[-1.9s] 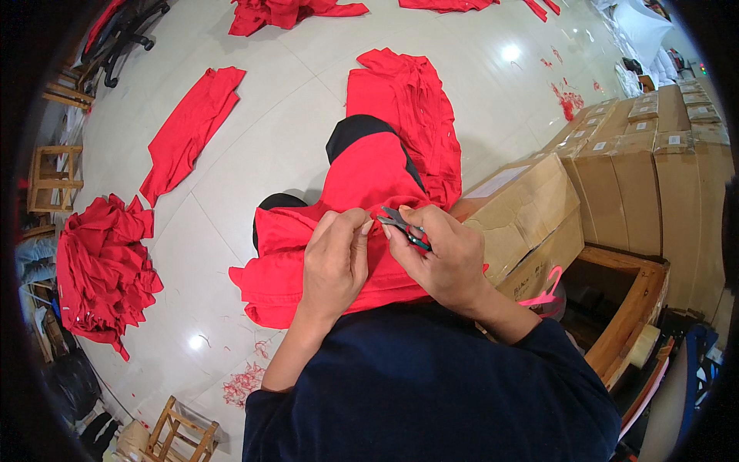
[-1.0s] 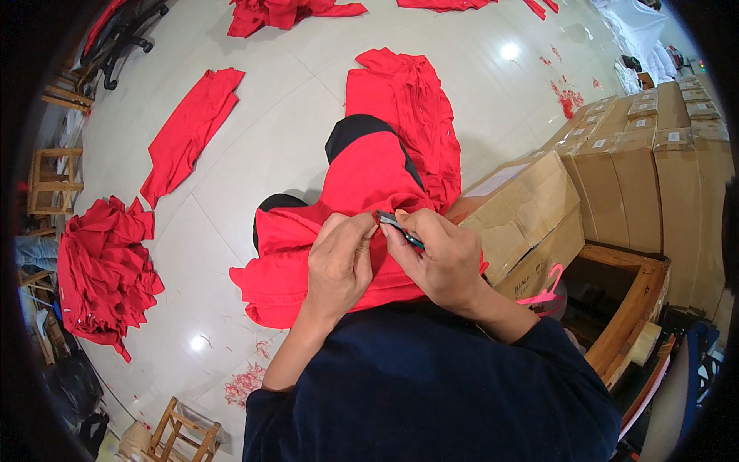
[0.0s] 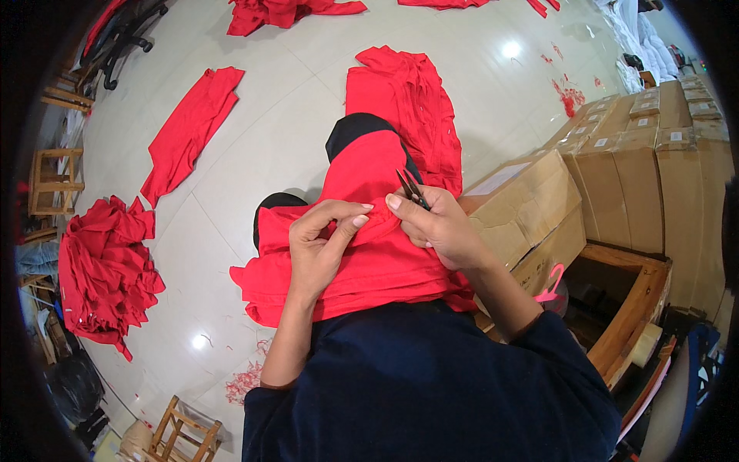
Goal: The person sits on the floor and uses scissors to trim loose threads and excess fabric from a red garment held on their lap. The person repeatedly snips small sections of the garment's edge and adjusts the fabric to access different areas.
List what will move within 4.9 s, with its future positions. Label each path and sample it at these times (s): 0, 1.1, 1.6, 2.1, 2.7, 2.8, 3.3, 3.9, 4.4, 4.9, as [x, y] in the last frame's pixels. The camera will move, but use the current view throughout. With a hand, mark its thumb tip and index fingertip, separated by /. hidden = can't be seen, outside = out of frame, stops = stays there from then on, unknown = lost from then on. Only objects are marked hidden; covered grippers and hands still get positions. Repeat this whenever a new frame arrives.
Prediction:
black thread snips: [413, 191] [403, 216] [402, 210] [402, 212] [400, 212] [403, 209] [412, 190] [400, 189] [393, 217] [391, 216]
left hand: [363, 217]/[364, 209] [360, 201]/[361, 201] [365, 210]/[364, 205] [368, 212]/[367, 208] [370, 212]/[370, 209] [369, 213]/[370, 211] [356, 205]/[359, 198] [363, 209]/[362, 210] [352, 197]/[353, 200] [354, 202]/[354, 202]
right hand: [392, 199]/[401, 213] [393, 225]/[404, 195] [396, 217]/[404, 194] [397, 215]/[403, 193] [395, 216]/[400, 200] [397, 217]/[404, 202] [388, 199]/[383, 207] [385, 195]/[390, 212] [383, 224]/[393, 199] [380, 218]/[390, 208]

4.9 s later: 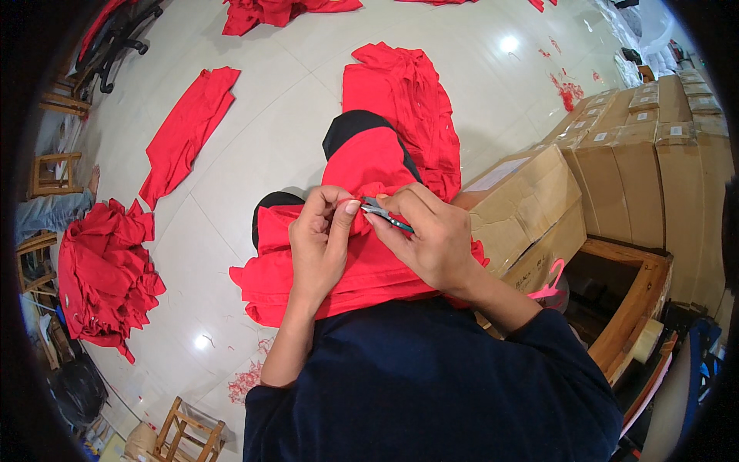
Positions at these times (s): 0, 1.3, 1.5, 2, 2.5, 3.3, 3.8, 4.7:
black thread snips: [388, 215] [405, 228] [409, 237] [411, 235] [409, 236] [411, 229] [401, 240] [396, 236]
left hand: [351, 201]/[351, 201] [352, 217]/[354, 215] [367, 232]/[365, 219] [360, 225]/[358, 219] [366, 231]/[369, 221] [355, 236]/[358, 229] [359, 225]/[363, 227] [348, 232]/[354, 230]
right hand: [377, 217]/[387, 206] [396, 227]/[401, 215] [400, 227]/[403, 221] [394, 230]/[409, 220] [396, 228]/[408, 222] [397, 237]/[402, 226] [394, 236]/[399, 226] [387, 247]/[389, 218]

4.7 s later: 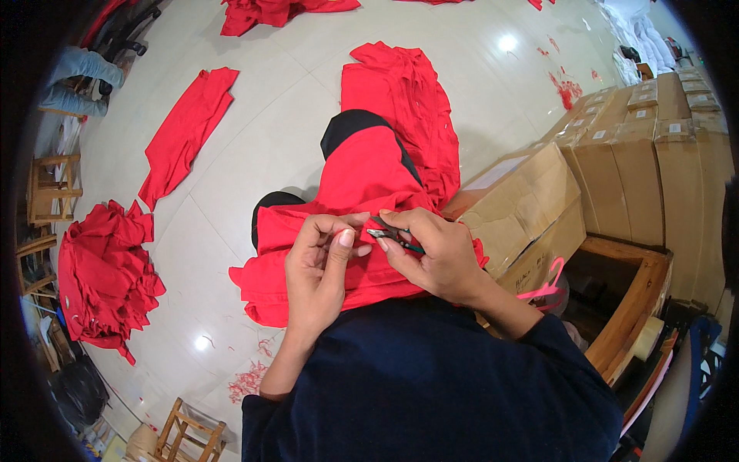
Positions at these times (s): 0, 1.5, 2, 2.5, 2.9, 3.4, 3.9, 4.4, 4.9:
black thread snips: [395, 234] [398, 228] [400, 230] [402, 227] [401, 223] [406, 228] [405, 232] [408, 225] [401, 221]
red garment: [369, 254] [372, 248] [375, 248] [377, 248] [376, 247] [376, 245] [380, 246] [387, 248] [389, 248]
left hand: [347, 231]/[352, 229] [347, 232]/[353, 229] [350, 234]/[354, 231] [367, 239]/[366, 236] [362, 233]/[364, 231] [346, 230]/[353, 230] [367, 238]/[369, 236] [380, 239]/[379, 238] [378, 239]/[379, 238]
right hand: [386, 246]/[388, 216] [387, 232]/[394, 212] [389, 236]/[398, 217] [389, 231]/[399, 213] [388, 224]/[397, 208] [390, 232]/[401, 213] [397, 234]/[408, 220] [400, 229]/[406, 206] [400, 232]/[407, 213]

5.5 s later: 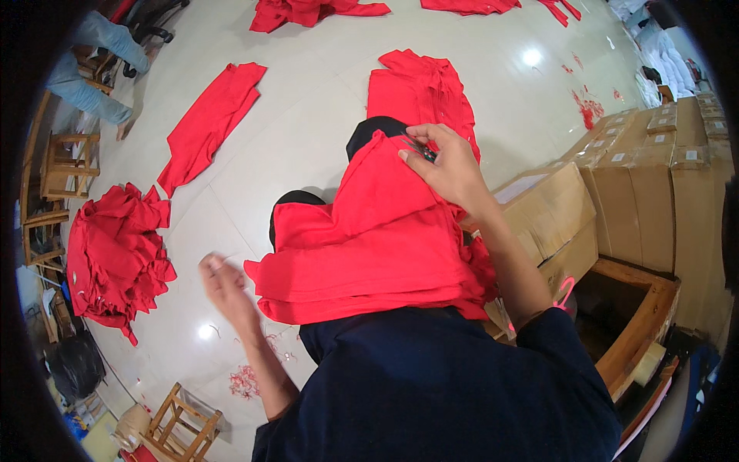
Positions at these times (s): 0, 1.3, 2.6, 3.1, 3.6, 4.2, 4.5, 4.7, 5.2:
black thread snips: [420, 148] [457, 176] [478, 237] [473, 192] [469, 195] [472, 272] [477, 276] [473, 276] [520, 233]
red garment: [375, 237] [366, 223] [351, 263] [352, 256] [356, 260] [355, 268] [356, 268] [365, 262] [390, 258]
left hand: [214, 257]/[224, 260] [255, 249]/[249, 247] [250, 291]/[247, 283] [249, 282]/[256, 273] [270, 285]/[272, 276] [261, 309]/[260, 301] [260, 316]/[250, 296] [292, 264]/[281, 232] [391, 282]/[395, 231]
right hand: [404, 153]/[413, 134] [436, 195]/[427, 184] [458, 236]/[457, 230] [462, 187]/[456, 181] [447, 219]/[443, 198] [470, 278]/[453, 264] [470, 288]/[457, 273] [472, 288]/[454, 273] [504, 236]/[488, 221]

